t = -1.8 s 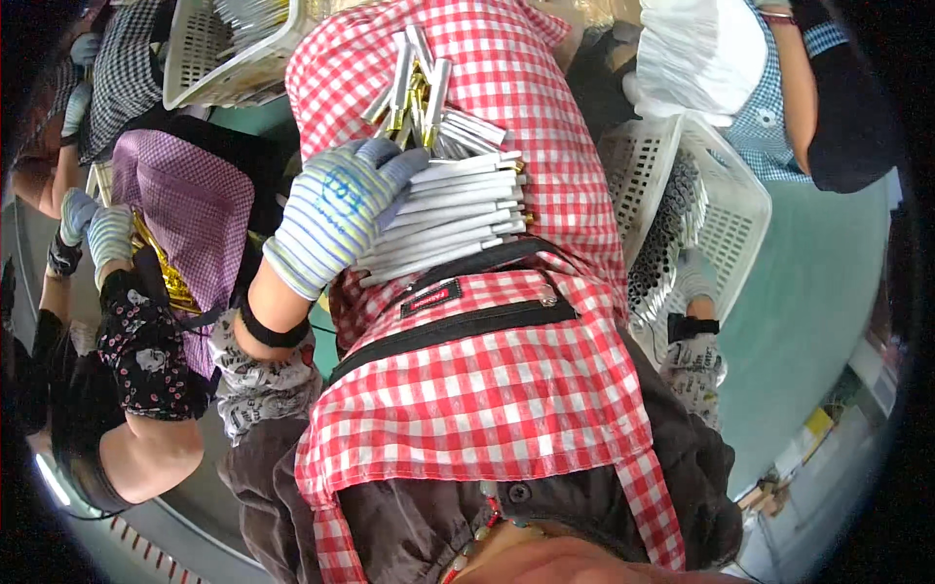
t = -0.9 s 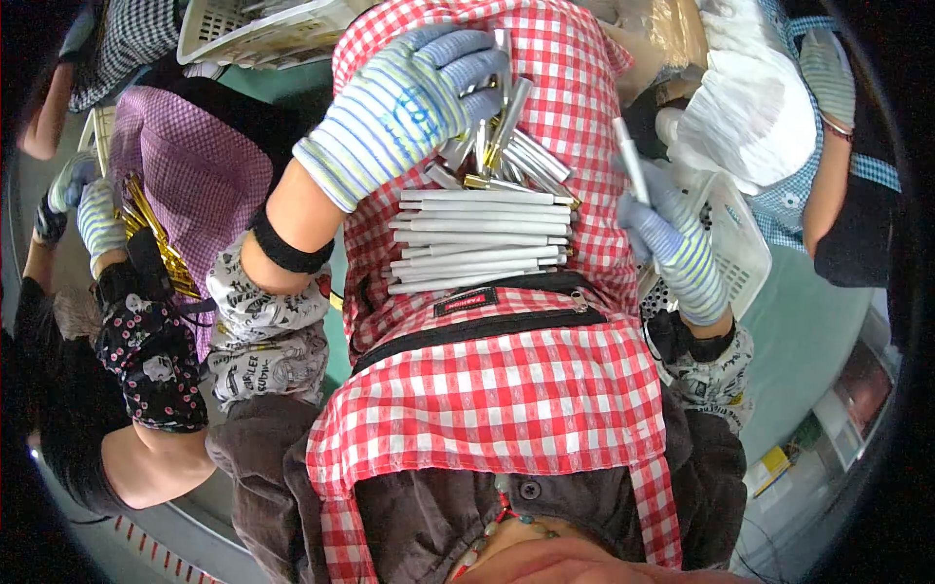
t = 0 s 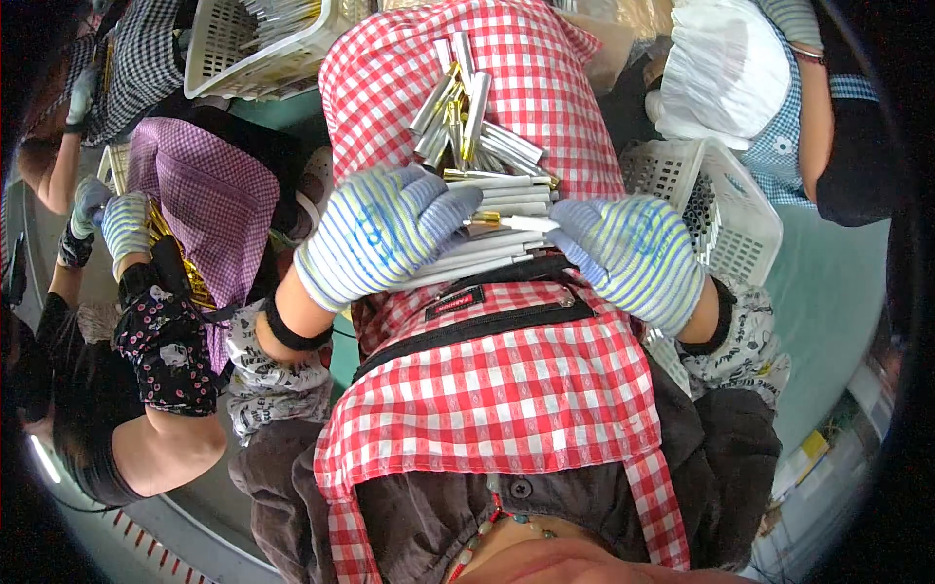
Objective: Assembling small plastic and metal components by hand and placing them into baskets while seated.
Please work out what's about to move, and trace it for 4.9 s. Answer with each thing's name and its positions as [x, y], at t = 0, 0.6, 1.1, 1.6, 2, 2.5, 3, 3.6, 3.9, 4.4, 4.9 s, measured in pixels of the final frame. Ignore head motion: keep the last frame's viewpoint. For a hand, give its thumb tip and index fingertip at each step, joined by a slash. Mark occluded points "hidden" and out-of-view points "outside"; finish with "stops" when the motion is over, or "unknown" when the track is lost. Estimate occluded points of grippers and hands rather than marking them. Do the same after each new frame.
silver and gold metal cap: [473, 218] [513, 243] hidden hidden hidden hidden hidden hidden hidden hidden hidden
white plastic tube: hidden hidden hidden hidden hidden hidden [604, 219] [593, 220] [576, 222] [545, 244] [651, 196]
silver and gold metal cap: hidden hidden hidden hidden hidden [479, 134] [452, 191] [477, 220] [474, 215] [479, 241] [595, 213]
left hand: [442, 220]/[458, 185] [493, 258]/[521, 227] [405, 131]/[438, 93] [422, 141]/[441, 103] [455, 123]/[488, 105] [452, 137]/[462, 106] [437, 208]/[457, 161] [463, 239]/[484, 196] [451, 232]/[472, 189] [452, 252]/[477, 208] [507, 222]/[545, 168]
right hand: [555, 239]/[567, 219] [568, 251]/[582, 230] [694, 279]/[696, 267] [668, 296]/[679, 293] [633, 175]/[631, 154] [522, 197]/[510, 182] [592, 223]/[575, 214] [638, 228]/[576, 184] [595, 245]/[588, 212] [557, 250]/[558, 248] [662, 201]/[650, 176]

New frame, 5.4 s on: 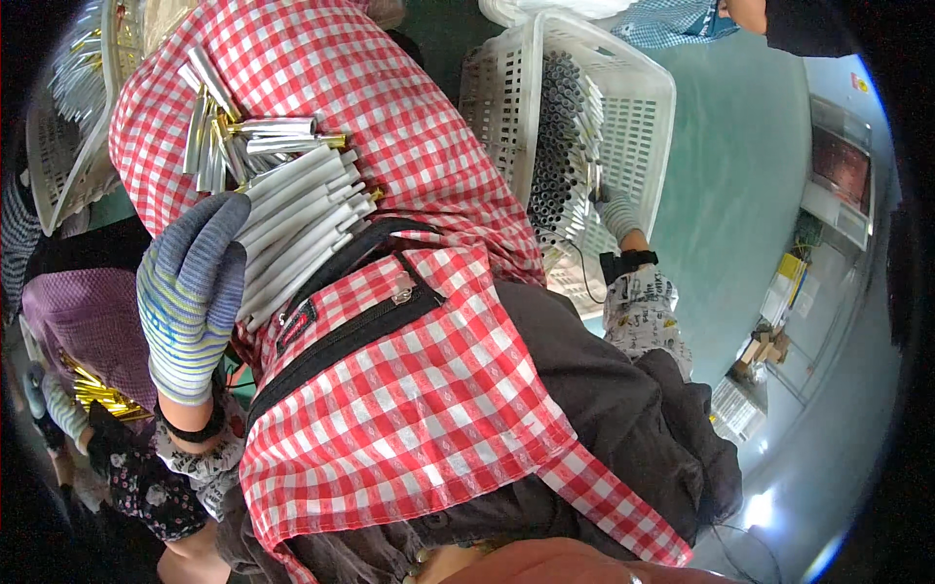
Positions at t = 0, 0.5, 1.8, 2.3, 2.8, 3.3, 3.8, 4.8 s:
white plastic tube: hidden hidden hidden hidden hidden [341, 190] [333, 180] [343, 231]
silver and gold metal cap: hidden hidden hidden hidden [157, 257] [213, 259] [230, 239] [273, 265]
left hand: [230, 251]/[240, 208] [221, 267]/[225, 225] [261, 166]/[257, 131] [265, 152]/[246, 106] [182, 286]/[164, 212] [225, 278]/[200, 216] [240, 258]/[227, 198] [259, 281]/[266, 230]
right hand: [593, 194]/[596, 189] [589, 184]/[585, 170] [373, 142]/[328, 121] [330, 171]/[319, 155] [334, 181]/[331, 165] [393, 179]/[381, 157] [376, 175]/[367, 142] [360, 238]/[383, 216]

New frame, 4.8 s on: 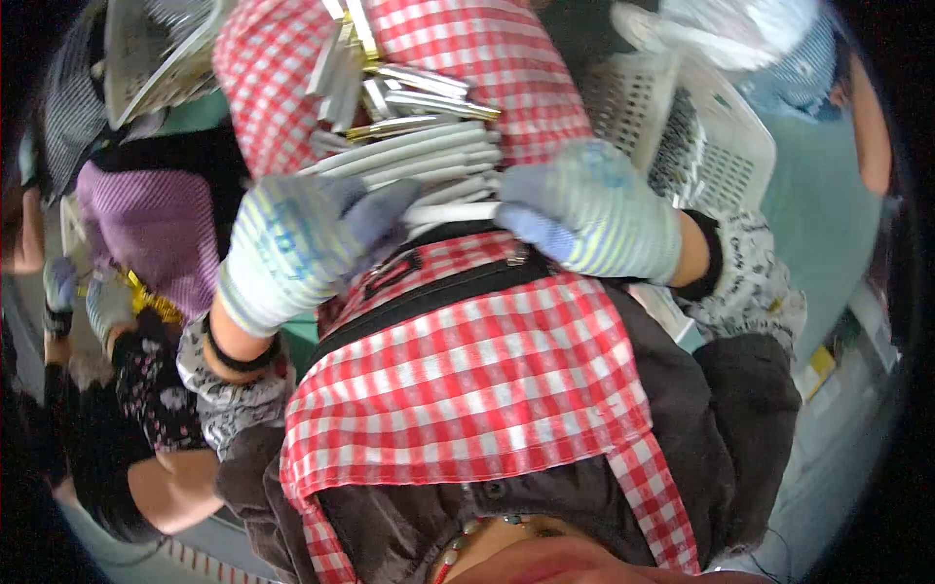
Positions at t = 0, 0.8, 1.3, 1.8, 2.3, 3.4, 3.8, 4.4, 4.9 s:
left hand: [377, 228]/[405, 183] [354, 207]/[386, 151] [354, 202]/[387, 161] [354, 193]/[388, 152] [345, 166]/[372, 129] [345, 186]/[375, 147] [342, 194]/[368, 154] [342, 191]/[371, 151] [339, 199]/[365, 152]
right hand: [499, 223]/[520, 209] [666, 233]/[662, 231] [631, 283]/[630, 278] [696, 200]/[695, 196] [697, 193]/[701, 193] [691, 200]/[694, 197] [698, 187]/[701, 181] stops

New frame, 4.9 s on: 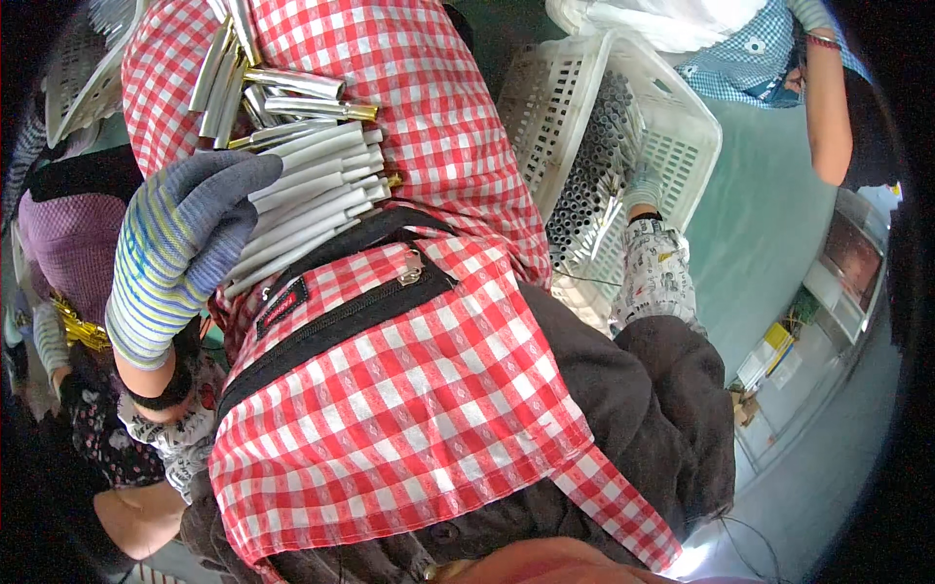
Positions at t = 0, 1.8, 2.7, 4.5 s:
left hand: [239, 222]/[262, 166] [242, 204]/[268, 160] [229, 207]/[254, 166] [225, 83]/[215, 24]
right hand: [637, 169]/[635, 166] [599, 204]/[610, 195] [599, 178]/[603, 166] [306, 183]/[288, 155]

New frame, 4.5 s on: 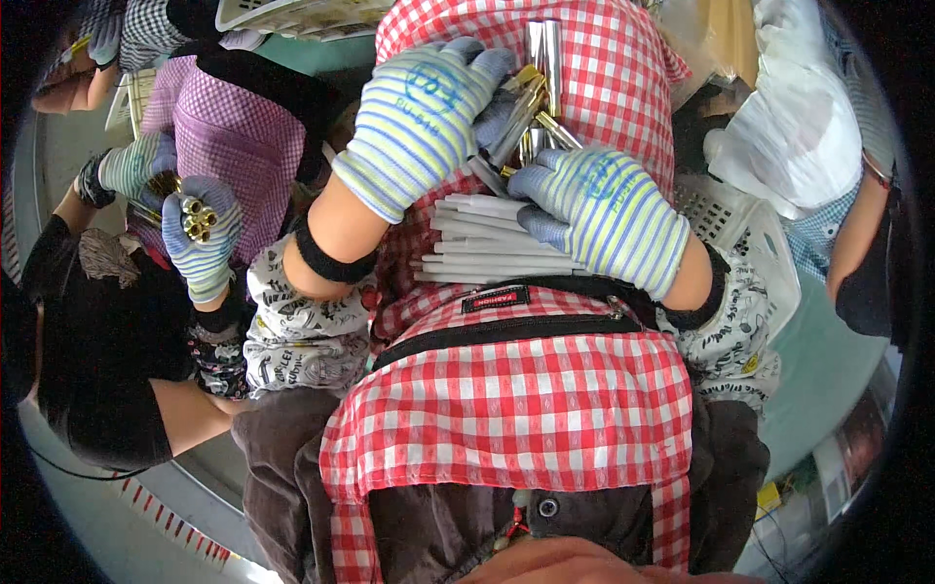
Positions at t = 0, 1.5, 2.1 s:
white plastic tube: hidden [568, 202] [543, 233]
silver and gold metal cap: [514, 82] [492, 194] [495, 231]
left hand: [495, 103]/[508, 54] [473, 213]/[496, 162] [467, 249]/[496, 206]
right hand: [528, 214]/[521, 186] [589, 223]/[591, 192] [571, 243]/[574, 223]

